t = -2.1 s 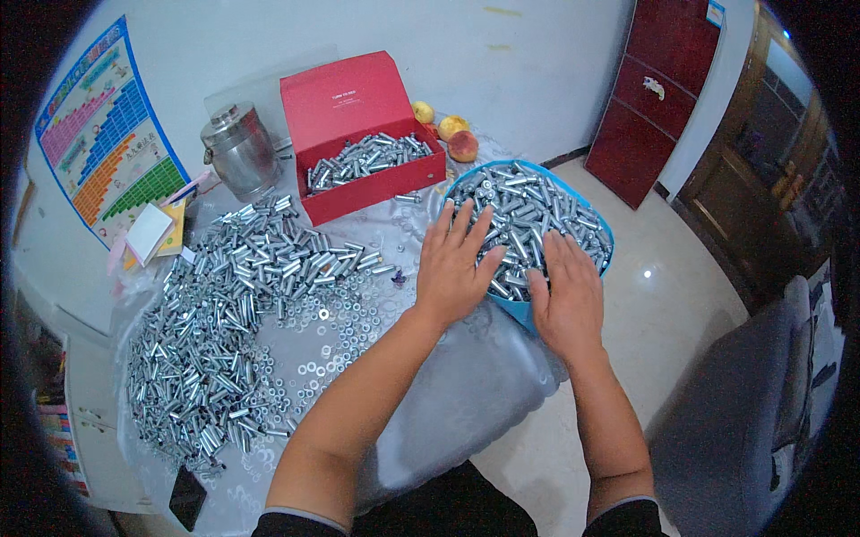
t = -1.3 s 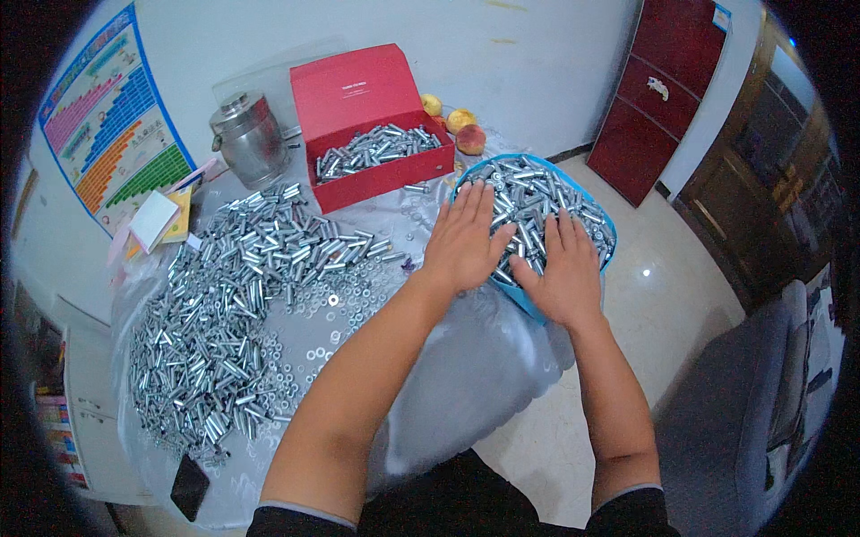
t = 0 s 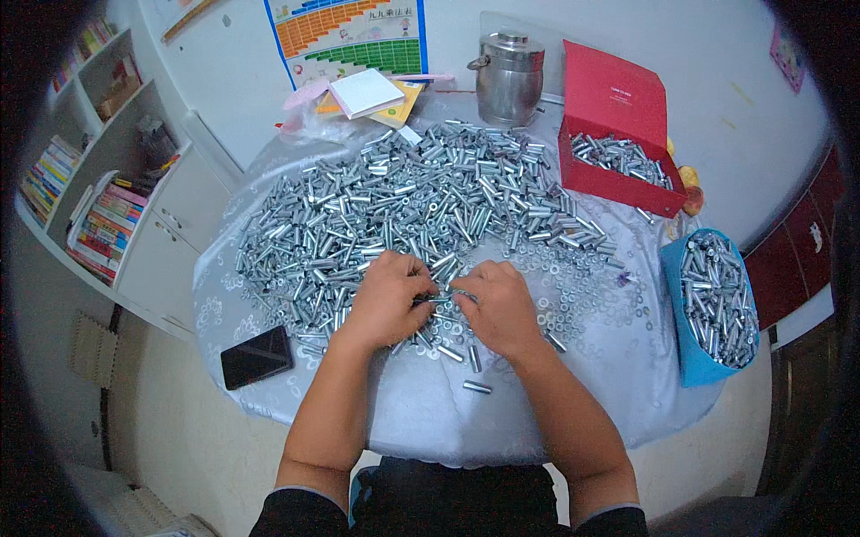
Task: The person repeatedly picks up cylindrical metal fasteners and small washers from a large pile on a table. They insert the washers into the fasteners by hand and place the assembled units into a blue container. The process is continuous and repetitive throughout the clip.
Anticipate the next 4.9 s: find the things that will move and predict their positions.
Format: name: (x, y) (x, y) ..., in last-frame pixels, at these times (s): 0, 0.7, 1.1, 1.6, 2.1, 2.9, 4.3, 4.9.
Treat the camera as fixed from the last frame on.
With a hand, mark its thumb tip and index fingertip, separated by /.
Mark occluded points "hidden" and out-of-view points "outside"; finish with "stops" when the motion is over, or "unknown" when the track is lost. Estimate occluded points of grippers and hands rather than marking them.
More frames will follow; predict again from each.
silver threaded bolt: hidden hidden (430, 241) (428, 256) (449, 272) (455, 277) stops
left hand: (427, 302)/(431, 291) (430, 282)/(426, 275) (429, 250)/(433, 245) (428, 268)/(430, 255) (438, 281)/(444, 269) stops
right hand: (462, 297)/(460, 284) (478, 302)/(481, 297) (499, 269)/(499, 272) (471, 288)/(477, 277) (491, 275)/(484, 269) (496, 267)/(487, 279) (487, 277)/(480, 262) (494, 282)/(485, 266)

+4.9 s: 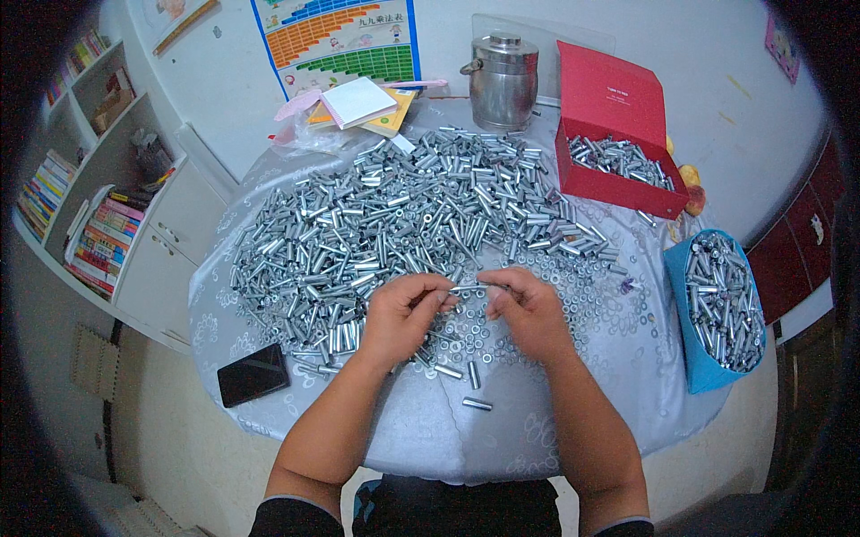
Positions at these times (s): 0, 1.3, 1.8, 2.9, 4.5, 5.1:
silver cylindrical metal sleeve: (469, 287) (466, 284) (480, 284) (501, 293) (500, 291) (506, 295)
silver threaded bolt: (453, 290) hidden (496, 286) (517, 294) stops
left hand: (438, 294)/(447, 287) (455, 290)/(463, 280) (464, 286)/(472, 276) (482, 293)/(493, 286) (484, 292)/(493, 285) (489, 296)/(499, 288)
right hand: (493, 295)/(483, 278) (494, 280)/(490, 285) (515, 322)/(517, 315) (535, 294)/(531, 291) (551, 308)/(552, 303) (536, 299)/(534, 293)

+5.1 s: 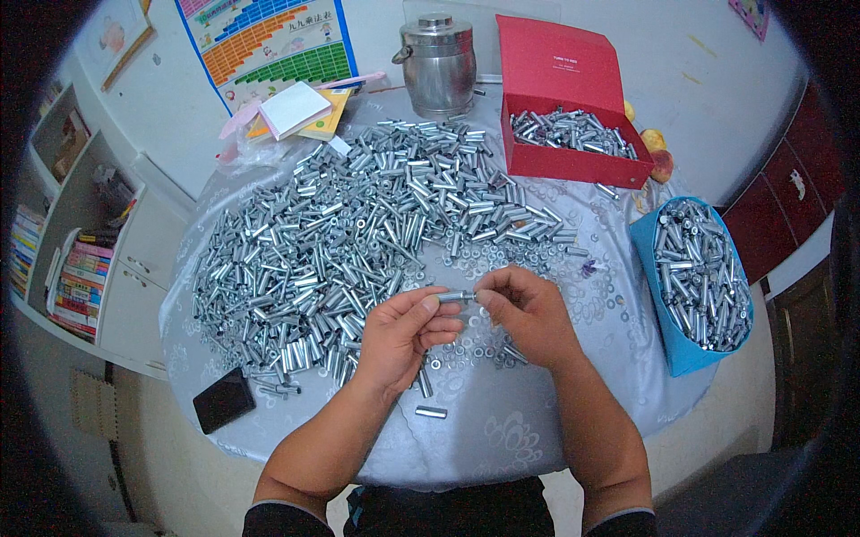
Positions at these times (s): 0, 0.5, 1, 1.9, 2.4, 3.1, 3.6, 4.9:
silver cylindrical metal sleeve: (450, 295) (446, 292) (449, 294) (455, 299) (457, 300) (456, 300) (456, 300) (644, 323)
small hex nut: hidden hidden hidden (477, 296) (477, 297) (477, 300) (474, 298) (655, 332)
left hand: (430, 299)/(443, 289) (423, 297)/(438, 287) (426, 297)/(438, 287) (434, 301)/(445, 291) (436, 303)/(448, 292) (433, 303)/(447, 294) (434, 304)/(446, 293) (633, 310)/(636, 302)
right hand: (481, 297)/(480, 291) (530, 266)/(531, 259) (511, 296)/(519, 288) (482, 302)/(485, 293) (483, 292)/(485, 295) (488, 286)/(485, 297) (482, 296)/(479, 292) (647, 340)/(655, 325)

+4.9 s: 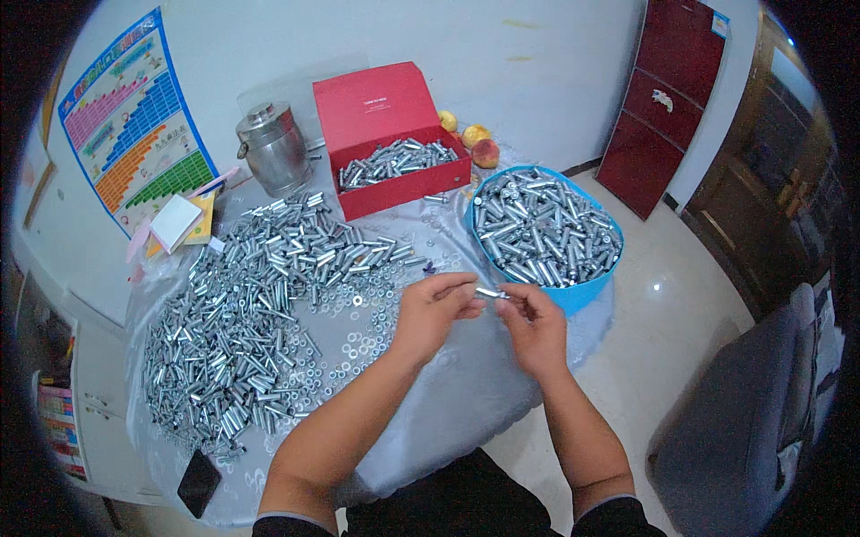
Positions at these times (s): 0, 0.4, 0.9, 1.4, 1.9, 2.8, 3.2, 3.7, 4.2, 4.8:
silver cylindrical metal sleeve: (489, 293) (524, 271) hidden hidden hidden hidden hidden hidden hidden hidden
silver cylindrical metal sleeve: hidden hidden hidden hidden hidden hidden (286, 304) (306, 317) stops
silver threaded bolt: hidden hidden hidden hidden hidden hidden (327, 303) (351, 282) (338, 302) (333, 305)
left hand: (469, 287)/(475, 279) (513, 262)/(519, 253) (368, 284)/(371, 281) (340, 286)/(337, 277) (294, 289)/(295, 285) (273, 318)/(267, 302) (290, 318)/(283, 301) (302, 320)/(304, 302) (299, 320)/(305, 311) (301, 322)/(305, 312)
right hand: (500, 305)/(502, 290) (542, 274)/(549, 262) (431, 277)/(436, 267) (371, 279)/(371, 264) (367, 287)/(369, 279) (311, 301)/(313, 291) (334, 302)/(342, 301) (348, 286)/(336, 283) (345, 288)/(342, 277) (344, 290)/(351, 286)

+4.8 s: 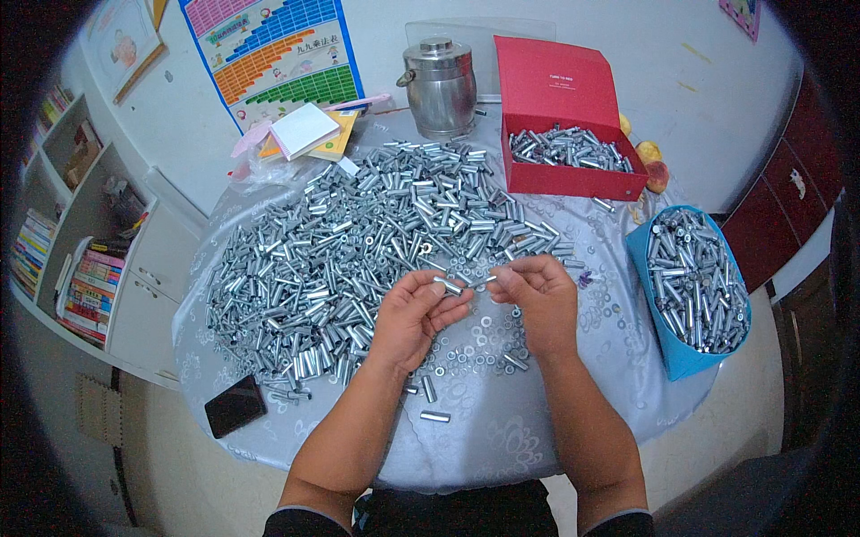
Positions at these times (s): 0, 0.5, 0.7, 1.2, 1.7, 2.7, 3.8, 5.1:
silver cylindrical metal sleeve: (449, 285) (449, 281) (454, 282) (436, 280) (443, 279) (469, 296) (453, 289) (454, 288)
left hand: (438, 286)/(444, 276) (439, 283)/(442, 275) (442, 285)/(447, 275) (418, 272)/(431, 264) (446, 290)/(447, 273) (463, 308)/(468, 289) (451, 296)/(452, 284) (451, 296)/(453, 283)
right hand: (504, 270)/(510, 268) (488, 286)/(490, 279) (480, 293)/(479, 285) (526, 267)/(529, 262) (498, 303)/(501, 295) (487, 281)/(486, 279) (477, 305)/(482, 300) (502, 306)/(502, 297)

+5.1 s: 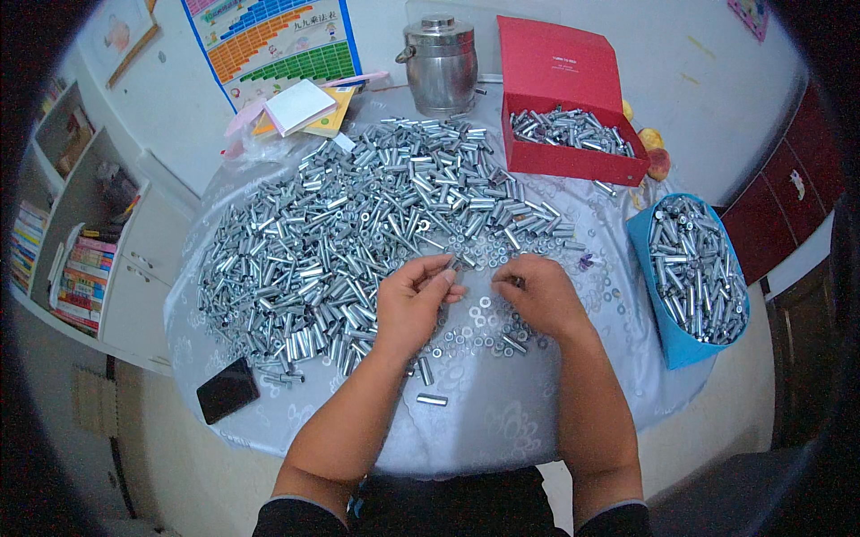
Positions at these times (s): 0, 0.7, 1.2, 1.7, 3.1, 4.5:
silver cylindrical metal sleeve: (451, 267) (455, 268) (475, 276) (478, 282) (477, 280) (551, 278)
small hex nut: hidden hidden (490, 269) (489, 276) (491, 276) (568, 282)
left hand: (449, 275)/(450, 262) (451, 278)/(452, 264) (463, 290)/(467, 274) (464, 294)/(470, 276) (464, 295)/(470, 277) (533, 276)/(537, 271)
right hand: (500, 286)/(501, 278) (488, 330)/(487, 315) (493, 280)/(493, 261) (489, 271)/(500, 285) (496, 262)/(499, 284) (564, 291)/(565, 273)

